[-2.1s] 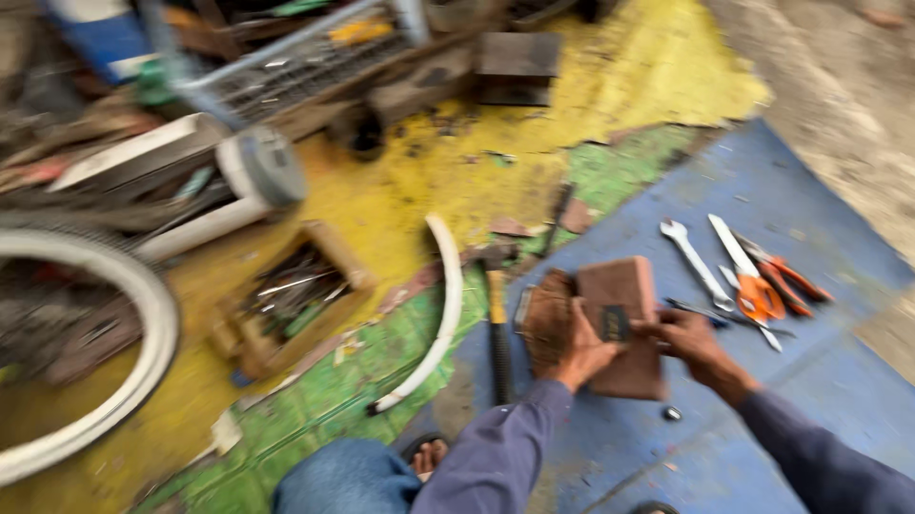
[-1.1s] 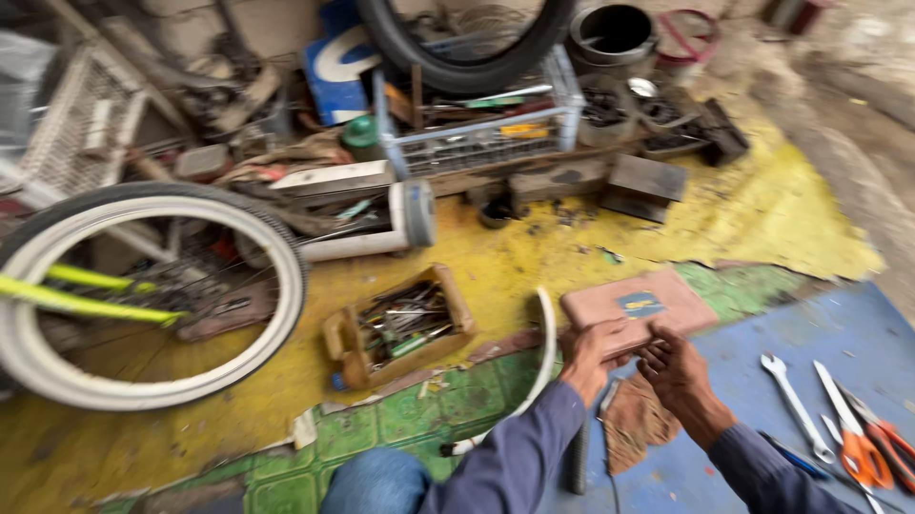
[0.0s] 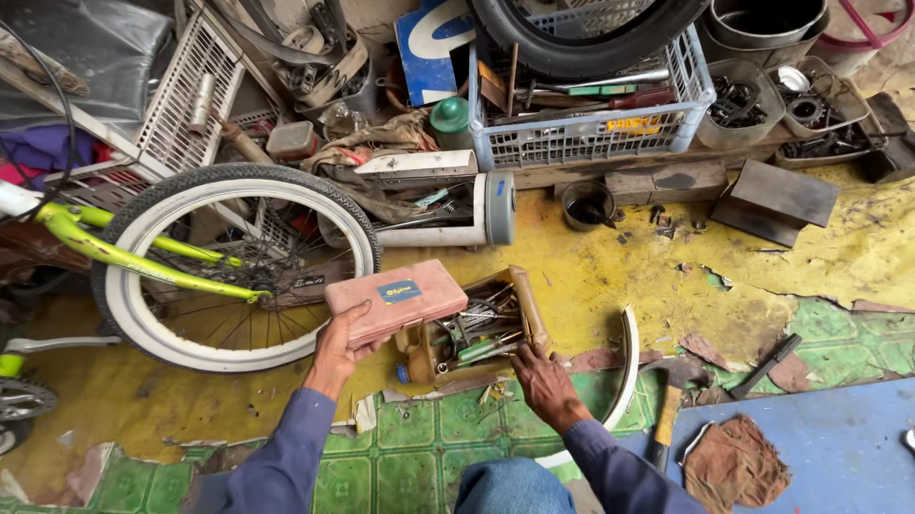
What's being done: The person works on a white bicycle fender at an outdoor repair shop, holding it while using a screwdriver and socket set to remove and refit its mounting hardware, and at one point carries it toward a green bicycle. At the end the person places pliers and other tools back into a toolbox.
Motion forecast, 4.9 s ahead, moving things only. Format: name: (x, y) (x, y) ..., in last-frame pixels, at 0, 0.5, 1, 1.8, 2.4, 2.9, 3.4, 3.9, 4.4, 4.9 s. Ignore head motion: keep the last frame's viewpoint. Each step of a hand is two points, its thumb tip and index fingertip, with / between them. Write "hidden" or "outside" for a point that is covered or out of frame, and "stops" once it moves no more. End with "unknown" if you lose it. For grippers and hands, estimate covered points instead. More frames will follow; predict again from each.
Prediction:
pink plastic socket set case: (396, 300) (439, 282) stops
tan cut-open jerrycan toolbox: (473, 328) (499, 356) stops
silver combination wrench: (909, 440) (909, 440) (909, 440) (909, 440) outside (816, 456) (797, 449) (785, 483) (794, 419) (806, 377)
orange-handled pliers: outside outside outside outside outside outside outside outside outside (814, 401)
left hand: (368, 303)/(376, 308) (418, 278)/(422, 285) (428, 296)/(413, 281) (603, 316)/(593, 286) (765, 425)/(796, 408) (765, 440)/(769, 431) (751, 453)/(772, 429) (741, 469)/(740, 464) (831, 431)/(806, 434) (843, 410)/(818, 408)
right hand: (524, 379)/(515, 360) (568, 406)/(552, 388) (550, 415)/(545, 398) outside outside (862, 471)/(848, 472) outside outside outside (812, 427)/(810, 421)

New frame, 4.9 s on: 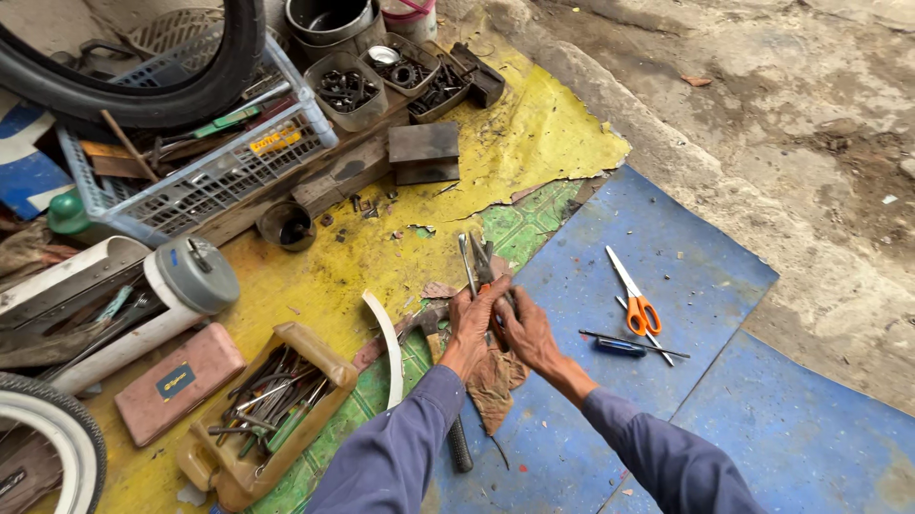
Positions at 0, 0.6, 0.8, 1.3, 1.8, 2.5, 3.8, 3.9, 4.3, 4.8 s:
silver combination wrench: (469, 274) (459, 279) (455, 269) (269, 342) (252, 367) hidden (295, 427) stops
orange-handled pliers: (489, 286) (482, 308) (471, 307) (269, 364) (243, 387) (272, 413) (254, 426) stops
orange-handled scissors: (633, 296) (635, 297) (632, 299) (588, 266) (448, 345) (407, 377) (301, 396) (293, 397) (304, 399) (304, 399)
left hand: (503, 281)/(496, 288) (494, 293)/(485, 305) (491, 295)/(474, 303) (293, 377)/(265, 366) (262, 391)/(251, 368) (279, 399)/(275, 395) (220, 394)/(219, 381) (237, 394)/(227, 378) (264, 413)/(265, 399) (262, 435)/(264, 427)
right hand: (499, 303)/(501, 299) (627, 303)/(645, 297) (621, 309)/(645, 306) (579, 278)/(587, 281) (456, 358)/(459, 349) (410, 388)/(419, 384) (299, 404)/(300, 399) (291, 401)/(286, 387) (452, 338)/(455, 334) (483, 358)/(481, 349)

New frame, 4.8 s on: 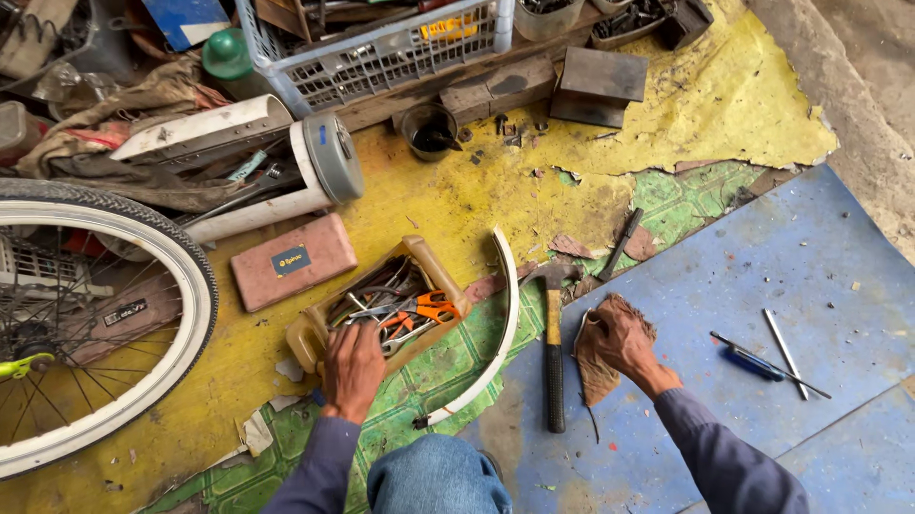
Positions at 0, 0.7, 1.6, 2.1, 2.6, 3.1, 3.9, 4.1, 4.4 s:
left hand: (376, 337)/(379, 330) (394, 305)/(381, 311) (396, 337)/(390, 328) (377, 339)/(369, 343) (376, 343)/(369, 346) (373, 328)/(367, 330) (372, 321)/(377, 302) (355, 323)/(357, 307) (354, 316)/(358, 300)
right hand: (595, 326)/(593, 316) (576, 336)/(575, 329) (429, 314)/(400, 281) (438, 317)/(421, 281) (432, 305)/(418, 285) (440, 319)/(423, 278) (543, 341)/(571, 343) (582, 300)/(595, 305) (605, 260)/(623, 263)

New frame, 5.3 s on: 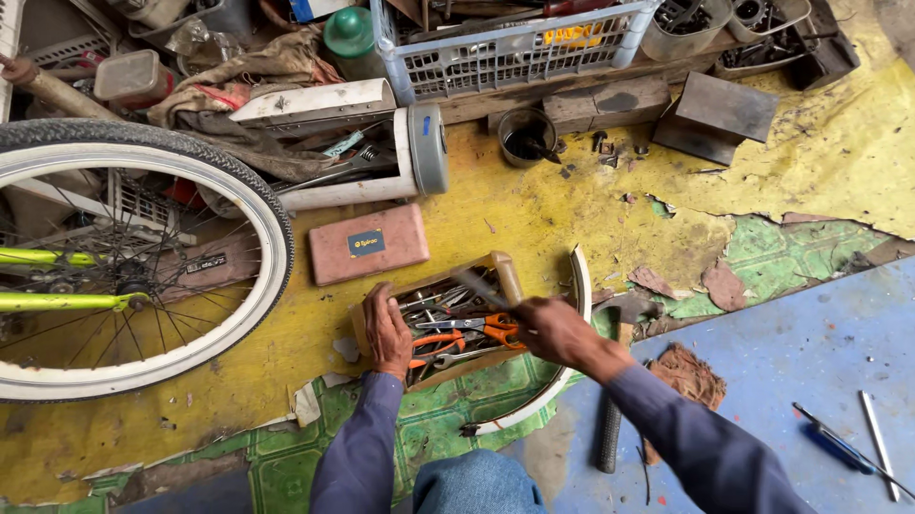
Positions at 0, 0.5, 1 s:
left hand: (392, 301)/(391, 285) (429, 308)/(406, 289) (432, 307)/(401, 290)
right hand: (522, 323)/(517, 316) (584, 320)/(584, 308) (833, 469)/(845, 431)

